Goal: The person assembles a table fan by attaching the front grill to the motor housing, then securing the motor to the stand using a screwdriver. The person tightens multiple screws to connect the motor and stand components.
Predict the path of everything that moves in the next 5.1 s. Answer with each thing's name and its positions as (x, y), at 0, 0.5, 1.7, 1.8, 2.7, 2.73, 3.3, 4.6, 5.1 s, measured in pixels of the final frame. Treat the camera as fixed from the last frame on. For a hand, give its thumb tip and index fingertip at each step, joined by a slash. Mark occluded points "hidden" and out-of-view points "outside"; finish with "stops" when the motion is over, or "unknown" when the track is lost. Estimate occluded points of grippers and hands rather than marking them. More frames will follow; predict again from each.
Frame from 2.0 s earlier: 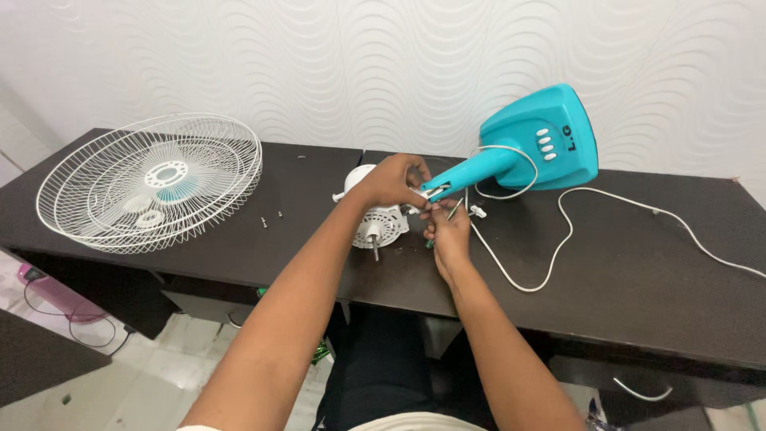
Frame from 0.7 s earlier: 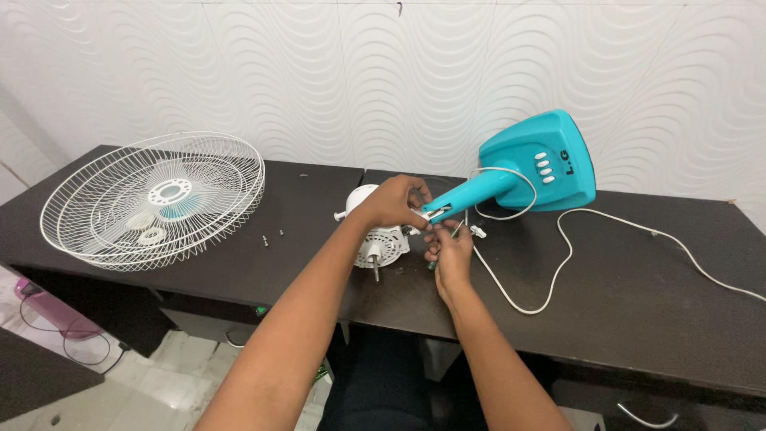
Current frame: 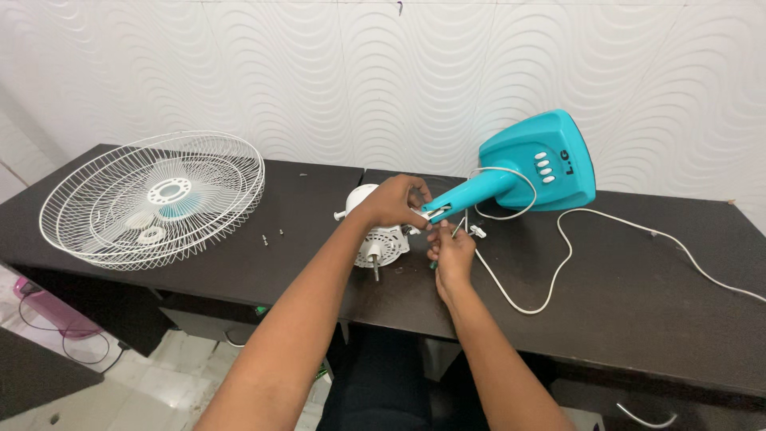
teal fan stand: (519, 171) (520, 172) (520, 172) (520, 174) (520, 172) (520, 172) (520, 173) (548, 227) (545, 227)
white fan motor housing: (375, 230) (374, 230) (374, 231) (374, 230) (373, 230) (373, 231) (373, 231) (361, 225) (358, 225)
green-handled screwdriver: (448, 243) (447, 244) (439, 252) (438, 252) (438, 251) (438, 251) (440, 252) (455, 262) (459, 240)
left hand: (423, 228)/(425, 204) (422, 230)/(425, 206) (424, 231)/(426, 206) (424, 230)/(426, 206) (425, 231)/(425, 205) (424, 231)/(425, 205) (423, 233)/(425, 206) (431, 248)/(432, 222) (428, 248)/(443, 184)
right hand: (440, 223)/(434, 227) (442, 223)/(434, 228) (438, 225)/(432, 230) (442, 226)/(435, 230) (436, 234)/(430, 230) (437, 235)/(432, 229) (446, 233)/(445, 226) (455, 222)/(458, 220) (466, 257)/(459, 237)

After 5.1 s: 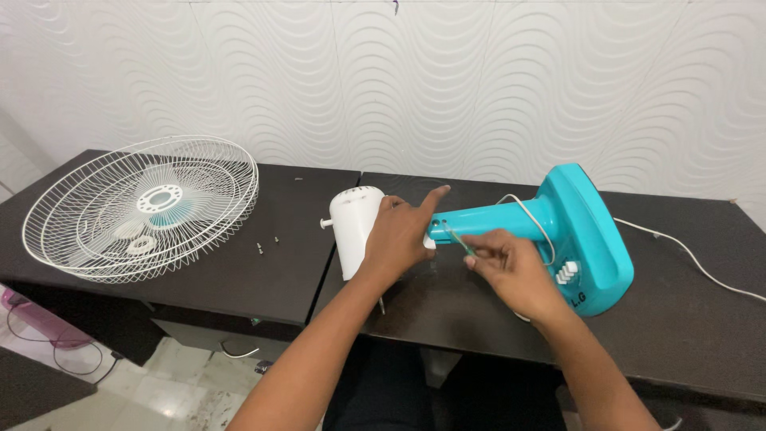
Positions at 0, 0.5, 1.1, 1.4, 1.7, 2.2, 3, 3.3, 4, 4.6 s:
teal fan stand: (551, 229) (565, 222) stops
green-handled screwdriver: (462, 243) (461, 202) (457, 200) (455, 200) (452, 200) (445, 206) (444, 211) (446, 201) (450, 203) (446, 209)
left hand: (430, 252)/(444, 185) (436, 257)/(442, 189) (434, 259)/(443, 190) (436, 259)/(443, 192) (436, 259)/(443, 191) (436, 258)/(436, 191) (431, 262)/(430, 231) (435, 262)/(435, 228) (432, 260)/(436, 222) (432, 261)/(436, 228)
right hand: (470, 261)/(462, 240) (462, 205)/(465, 189) (455, 206)/(458, 193) (452, 206)/(456, 193) (449, 207)/(454, 193) (436, 196)/(456, 194) (431, 194)/(455, 198) (439, 195)/(447, 182) (438, 187)/(453, 181) (442, 196)/(463, 197)

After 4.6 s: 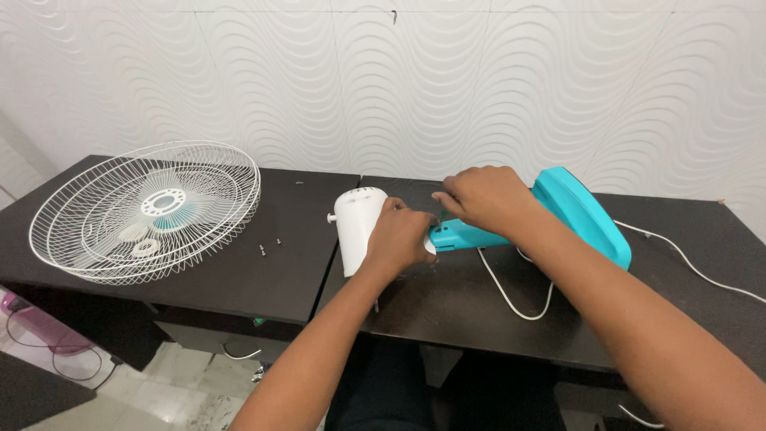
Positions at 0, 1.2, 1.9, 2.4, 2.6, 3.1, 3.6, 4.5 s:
white fan motor housing: (360, 229) (360, 229) (359, 228) (360, 229) (358, 229) (369, 243) stops
green-handled screwdriver: (444, 212) (451, 206) (435, 210) (437, 211) (439, 210) (448, 208) (441, 204) (460, 261)
small metal screw: hidden hidden hidden hidden hidden (440, 224) (433, 223) (397, 200)
left hand: (431, 263)/(434, 231) (431, 263)/(435, 228) (430, 265)/(424, 237) (429, 267)/(421, 242) (428, 265)/(430, 234) (412, 207)/(424, 189) (420, 236)/(424, 218) (365, 221)/(311, 208)
right hand: (440, 199)/(461, 199) (446, 198)/(454, 191) (431, 205)/(442, 195) (424, 196)/(443, 189) (429, 192)/(452, 192) (444, 200)/(456, 189) (443, 197)/(441, 189) (476, 242)/(460, 234)

